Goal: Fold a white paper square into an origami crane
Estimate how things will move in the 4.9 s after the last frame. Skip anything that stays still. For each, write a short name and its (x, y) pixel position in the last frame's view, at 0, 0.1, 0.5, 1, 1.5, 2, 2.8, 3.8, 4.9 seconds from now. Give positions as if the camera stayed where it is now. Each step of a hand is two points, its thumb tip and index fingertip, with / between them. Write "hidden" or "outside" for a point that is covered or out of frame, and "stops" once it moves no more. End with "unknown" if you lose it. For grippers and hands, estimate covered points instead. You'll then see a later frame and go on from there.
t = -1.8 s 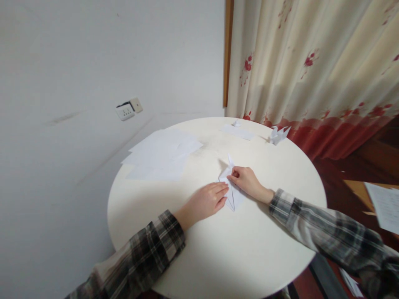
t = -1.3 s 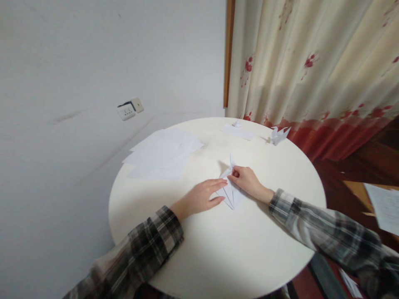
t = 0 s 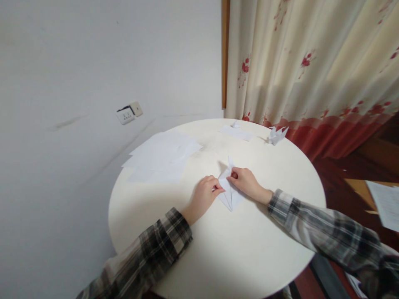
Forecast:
partly folded white origami paper: (229, 189) (229, 189) (229, 189) (229, 189) (230, 189) (232, 196) (236, 199) stops
left hand: (224, 190)/(220, 192) (226, 194)/(222, 196) (231, 207)/(226, 209) (227, 206)/(226, 196) (226, 206)/(225, 191) (226, 210)/(226, 195) (232, 201)/(228, 198) (230, 203)/(226, 202) (231, 204)/(229, 201)
right hand: (229, 177)/(231, 180) (229, 177)/(231, 180) (229, 177)/(231, 180) (229, 178)/(231, 180) (229, 177)/(231, 180) (229, 183)/(232, 186) (221, 173)/(231, 179) (225, 170)/(229, 179) (225, 166)/(228, 174)

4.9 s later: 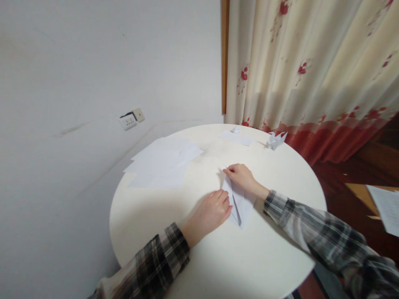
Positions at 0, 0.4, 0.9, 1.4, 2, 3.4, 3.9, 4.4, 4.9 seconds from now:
left hand: (230, 207)/(228, 205) (229, 207)/(229, 200) (227, 211)/(229, 202) (227, 211)/(228, 203) (228, 211)/(229, 201) (220, 209)/(225, 202) (226, 209)/(228, 198) (225, 214)/(232, 202) (226, 217)/(232, 205)
right hand: (224, 170)/(227, 178) (225, 179)/(231, 185) (229, 189)/(232, 192) (228, 187)/(231, 190) (229, 187)/(233, 188) (231, 185)/(231, 186) (229, 184)/(230, 185) (231, 184)/(232, 186) (229, 181)/(231, 183)

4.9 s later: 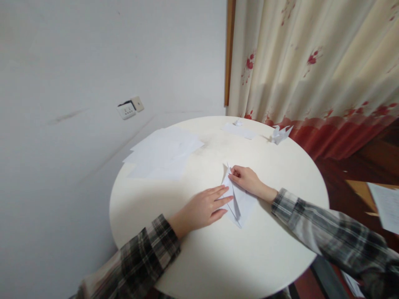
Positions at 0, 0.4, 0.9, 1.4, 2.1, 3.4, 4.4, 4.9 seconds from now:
left hand: (226, 212)/(233, 200) (226, 211)/(233, 199) (230, 206)/(233, 190) (230, 205)/(232, 192) (232, 206)/(230, 187) (230, 207)/(228, 187) (225, 202)/(223, 184) (226, 202)/(223, 184)
right hand: (230, 176)/(232, 178) (229, 176)/(231, 178) (229, 176)/(231, 177) (230, 176)/(230, 177) (229, 176)/(230, 177) (227, 175)/(230, 178) (232, 182)/(227, 182) (231, 184)/(222, 182)

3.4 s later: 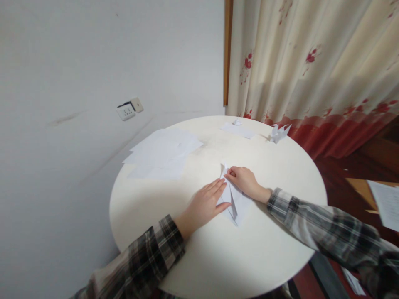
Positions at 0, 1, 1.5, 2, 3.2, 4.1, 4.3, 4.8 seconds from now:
partly folded white origami paper: (233, 198) (228, 194) (230, 195) (228, 194) (226, 195) (228, 205) stops
left hand: (230, 206)/(228, 185) (224, 201)/(223, 183) (225, 201)/(222, 183) (222, 204)/(219, 190) (218, 185)/(221, 174) (220, 194)/(224, 185) stops
right hand: (226, 174)/(229, 177) (231, 181)/(227, 181) (230, 183)/(222, 181) (229, 183)/(222, 181) (228, 183)/(221, 181) (233, 188)/(224, 185) stops

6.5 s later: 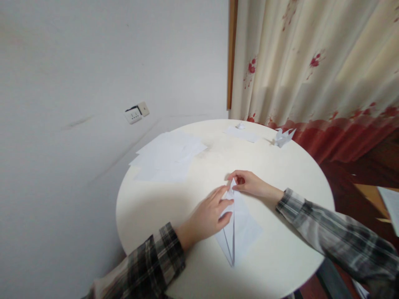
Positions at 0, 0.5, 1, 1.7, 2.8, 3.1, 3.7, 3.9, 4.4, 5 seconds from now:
left hand: (229, 214)/(235, 203) (230, 214)/(235, 203) (230, 214)/(235, 203) (230, 214)/(235, 202) (231, 216)/(239, 196) (231, 216)/(239, 195) (231, 216)/(239, 195) (232, 215)/(240, 196) (232, 202)/(238, 195) (231, 202)/(235, 197)
right hand: (233, 189)/(228, 181) (234, 183)/(230, 181) (233, 182)/(229, 181) (232, 182)/(231, 182) (231, 180)/(234, 181) stops

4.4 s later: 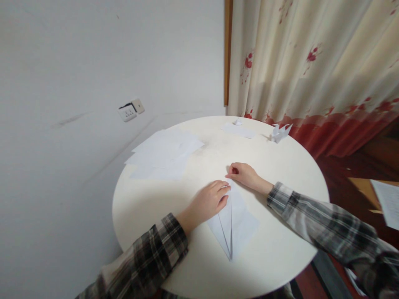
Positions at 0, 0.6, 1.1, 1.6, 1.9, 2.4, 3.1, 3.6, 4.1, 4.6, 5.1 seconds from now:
left hand: (227, 197)/(233, 191) (226, 197)/(230, 193) (226, 199)/(229, 194) (221, 207)/(221, 207) (220, 215)/(218, 215) (220, 216)/(225, 210) (245, 220)/(251, 202) (242, 222)/(252, 208) unknown
right hand: (226, 177)/(232, 176) (227, 176)/(232, 176) (226, 176)/(232, 176) (226, 176)/(232, 176) (226, 176)/(231, 176) (225, 176)/(232, 176) (225, 174)/(230, 173) (225, 174)/(230, 174) (226, 183)/(229, 172) (227, 189)/(228, 172) (225, 176)/(230, 169)

